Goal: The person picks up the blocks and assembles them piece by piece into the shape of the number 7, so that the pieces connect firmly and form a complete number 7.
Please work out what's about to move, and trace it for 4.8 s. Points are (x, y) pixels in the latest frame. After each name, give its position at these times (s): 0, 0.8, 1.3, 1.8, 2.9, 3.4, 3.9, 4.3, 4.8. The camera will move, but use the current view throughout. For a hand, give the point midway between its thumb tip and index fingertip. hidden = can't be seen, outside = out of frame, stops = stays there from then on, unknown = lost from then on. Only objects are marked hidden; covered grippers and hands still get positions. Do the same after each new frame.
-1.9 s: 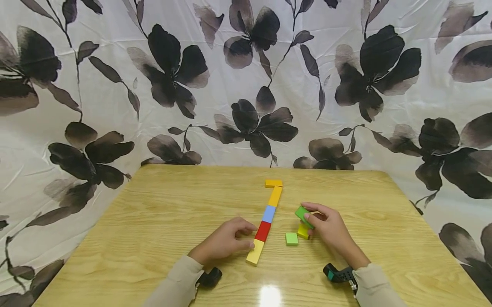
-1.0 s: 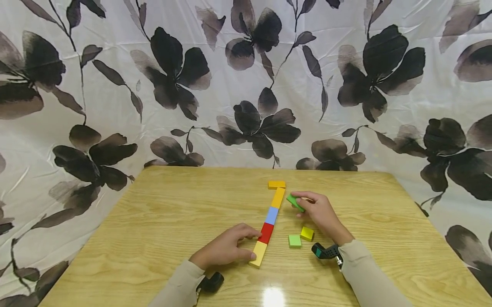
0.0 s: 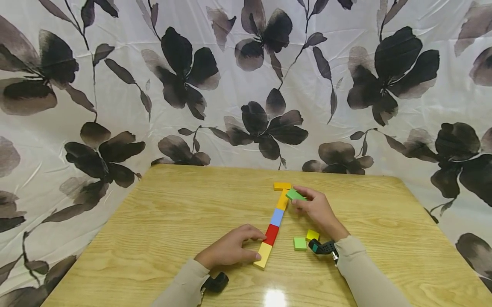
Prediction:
dark green rectangular block: (295, 196) (293, 194) (291, 194) (286, 191) (280, 190) (278, 187) (275, 182) (270, 183) (268, 185)
right hand: (285, 193) (283, 193) (281, 192) (278, 188) (276, 189) (272, 186) (269, 182) (265, 182) (264, 183)

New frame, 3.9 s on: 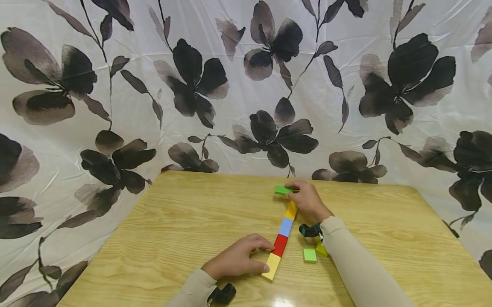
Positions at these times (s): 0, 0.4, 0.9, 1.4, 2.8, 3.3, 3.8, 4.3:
dark green rectangular block: (284, 190) (279, 191) (277, 193) stops
right hand: (278, 189) (273, 189) (272, 191) (270, 191) (268, 191) (268, 192) (274, 188) (283, 189)

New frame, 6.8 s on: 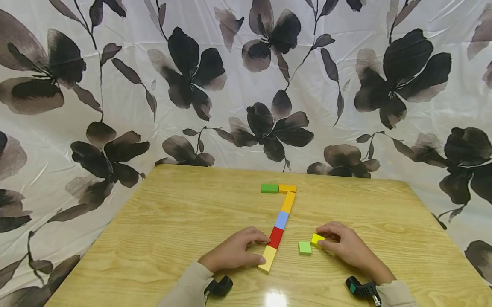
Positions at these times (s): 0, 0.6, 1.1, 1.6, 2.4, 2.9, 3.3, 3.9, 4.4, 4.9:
small bright yellow block: (317, 240) (317, 241) (318, 236) (314, 225) (302, 208) (299, 205) (297, 203) (288, 194) (282, 189) (276, 184)
right hand: (307, 235) (306, 241) (307, 234) (304, 223) (293, 207) (291, 204) (288, 202) (281, 193) (275, 188) (269, 185)

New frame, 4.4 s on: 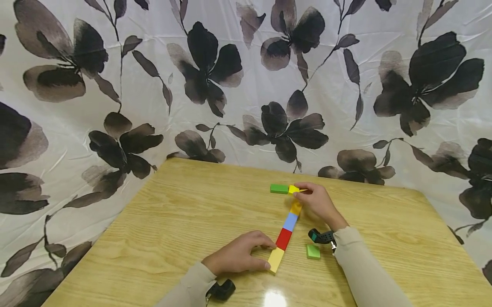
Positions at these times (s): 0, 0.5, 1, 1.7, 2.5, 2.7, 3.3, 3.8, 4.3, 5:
small bright yellow block: (294, 190) (288, 185) (284, 183) (280, 183) (271, 182) (269, 183) (266, 185) stops
right hand: (286, 189) (281, 185) (276, 183) (273, 181) (264, 181) (262, 182) (259, 183) (259, 184) (260, 185) (268, 179)

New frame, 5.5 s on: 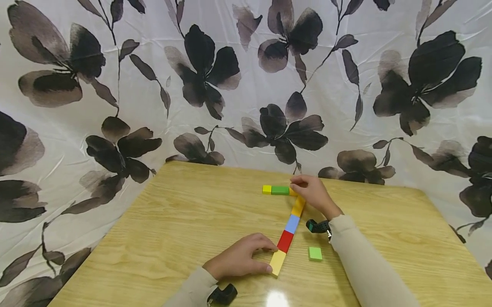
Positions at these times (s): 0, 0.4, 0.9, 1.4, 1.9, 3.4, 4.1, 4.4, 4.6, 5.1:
left hand: (270, 257) (270, 257) (270, 257) (269, 254) (269, 245) (305, 240) (312, 250) (313, 251) (313, 252) (310, 258)
right hand: (283, 182) (290, 185) (298, 189) (301, 196) (301, 202) (307, 210) stops

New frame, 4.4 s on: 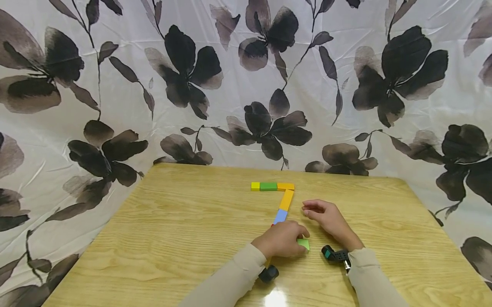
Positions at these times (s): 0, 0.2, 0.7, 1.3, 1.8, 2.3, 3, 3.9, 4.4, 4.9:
light green square block: (304, 245) (303, 245) (301, 249) (283, 230) (266, 214) (257, 210) (248, 210) (244, 211) (247, 208) (249, 206)
left hand: (300, 243) (299, 244) (296, 250) (279, 228) (263, 211) (255, 207) (244, 207) (242, 209) (244, 206) (246, 205)
right hand: (295, 206) (295, 207) (293, 208) (284, 212) (277, 216) (276, 220) (271, 226) stops

